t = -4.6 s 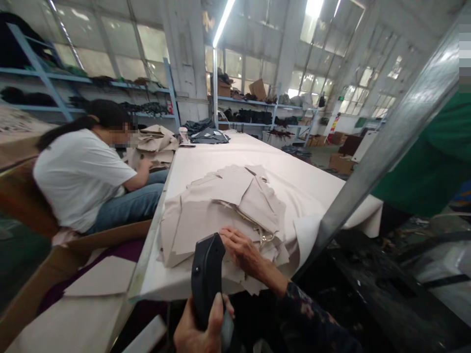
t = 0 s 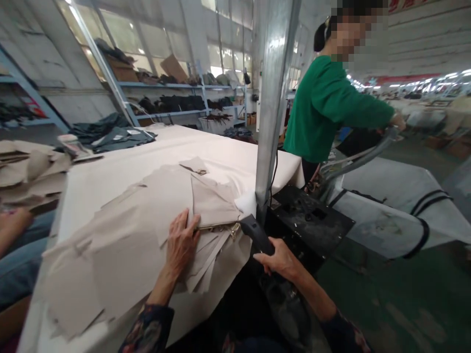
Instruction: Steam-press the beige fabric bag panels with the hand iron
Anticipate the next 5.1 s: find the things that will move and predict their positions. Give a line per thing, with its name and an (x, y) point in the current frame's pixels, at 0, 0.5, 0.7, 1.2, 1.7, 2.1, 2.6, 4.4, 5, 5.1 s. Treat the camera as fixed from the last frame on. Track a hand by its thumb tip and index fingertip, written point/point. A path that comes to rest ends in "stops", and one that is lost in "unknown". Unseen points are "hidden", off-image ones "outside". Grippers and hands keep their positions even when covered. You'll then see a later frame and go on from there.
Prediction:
black hand iron: (258, 236) (246, 212) (250, 212) (253, 223) (225, 244) (233, 227) (254, 231) (204, 239) (222, 231) (218, 237)
beige zippered bag panel: (197, 201) (197, 201) (197, 201) (197, 201) (197, 201) (197, 201) (201, 196) hidden (140, 167) (143, 175)
left hand: (198, 228)/(199, 216) (196, 228)/(198, 217) (197, 228)/(198, 217) (158, 230)/(166, 221) (159, 233)/(167, 222) (173, 237)/(182, 223) (191, 211)/(188, 220) unknown
right hand: (256, 255)/(262, 253) (242, 223)/(248, 226) (247, 224)/(254, 229) (252, 239)/(258, 240) (227, 264)/(236, 268) (233, 249)/(240, 249) (253, 256)/(258, 251) (206, 265)/(216, 262) (219, 261)/(231, 263) (215, 270)/(228, 270)

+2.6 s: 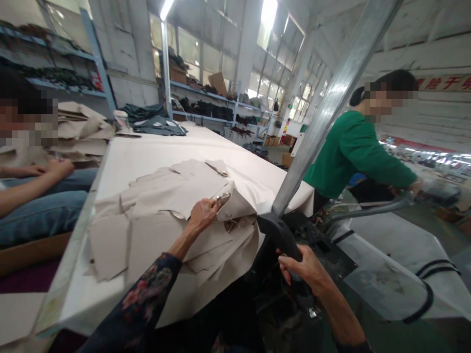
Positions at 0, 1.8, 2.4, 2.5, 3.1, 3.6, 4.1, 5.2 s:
black hand iron: (280, 235) (237, 230) (258, 226) (254, 229) (216, 268) (200, 246) (187, 237) (152, 230)
beige zippered bag panel: (219, 196) hidden (182, 156) (182, 163) (184, 210) (181, 206) (187, 207) (192, 196)
right hand: (278, 255)/(279, 254) (235, 251)/(242, 252) (252, 249)/(259, 255) (249, 255)/(256, 260) (217, 303)/(226, 297) (201, 274)/(209, 271) (189, 264)/(197, 262) (152, 255)/(163, 252)

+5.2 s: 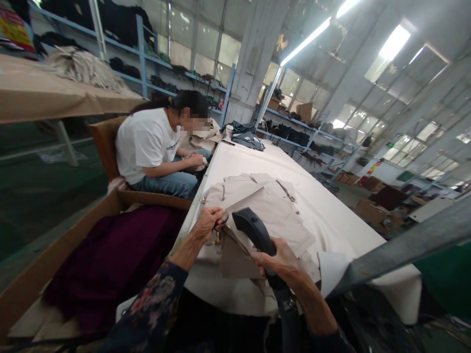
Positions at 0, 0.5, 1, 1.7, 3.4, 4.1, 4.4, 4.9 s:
black hand iron: (255, 230) (275, 225) (323, 273) (344, 305) hidden outside outside outside
beige zippered bag panel: (261, 208) (251, 219) (254, 228) (263, 199) (217, 205) (244, 330) (219, 346) outside
left hand: (227, 209)/(226, 216) (227, 220)/(228, 223) (247, 264)/(263, 251) (270, 219)/(272, 206) (180, 200)/(187, 204) outside unknown
right hand: (253, 252)/(255, 253) (271, 246)/(271, 246) (319, 300)/(318, 299) (341, 333)/(338, 332) unknown

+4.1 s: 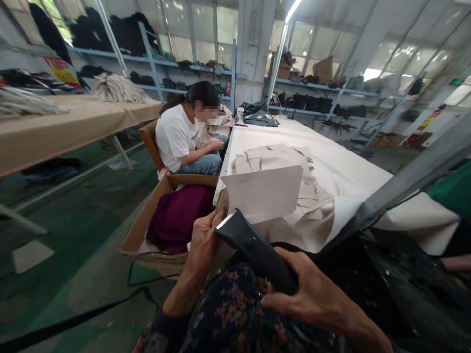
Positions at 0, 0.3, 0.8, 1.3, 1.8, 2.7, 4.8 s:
black hand iron: (256, 251) (254, 258) (274, 251) (279, 246) (281, 257) (257, 261) (294, 238)
beige zippered bag panel: (258, 201) (247, 217) (234, 236) (240, 238) (247, 241) (239, 246) (262, 161)
right hand: (262, 302)/(263, 276) (264, 316)/(267, 291) (277, 285)/(282, 281) (278, 276)/(284, 274) (284, 294)/(290, 289) (260, 299)/(267, 289) (297, 268)/(298, 263)

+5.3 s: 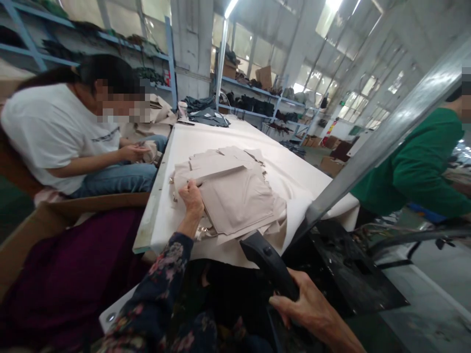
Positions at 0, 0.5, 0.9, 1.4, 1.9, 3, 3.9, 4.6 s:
black hand iron: (269, 263) (241, 241) (264, 243) (248, 236) (269, 248) (273, 254) (261, 226) (254, 211)
beige zippered bag panel: (223, 193) (232, 195) (232, 194) (231, 196) hidden (200, 154) (212, 188) (213, 185)
right hand: (272, 298)/(275, 296) (239, 263)/(245, 263) (260, 267)/(267, 269) (248, 261)/(252, 260) (268, 273)/(271, 273) (274, 288)/(278, 287) (262, 247)/(266, 249) (253, 227)/(258, 233)

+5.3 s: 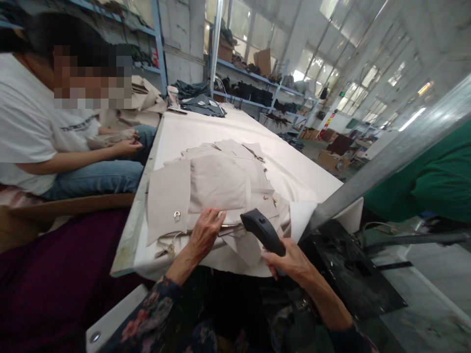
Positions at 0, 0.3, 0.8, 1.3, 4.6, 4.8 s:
black hand iron: (263, 231) (254, 230) (274, 242) (240, 258) (290, 257) (296, 242)
beige zippered bag panel: (206, 193) (206, 192) (209, 195) (209, 196) (83, 261) (83, 261)
left hand: (221, 221)/(228, 214) (222, 222)/(229, 214) (201, 211)/(193, 208) (184, 207)/(182, 217) unknown
right hand: (261, 252)/(267, 257) (253, 251)/(259, 254) (270, 263)/(275, 270) (241, 290)/(248, 287) (293, 284)/(291, 283) (295, 263)/(294, 265)

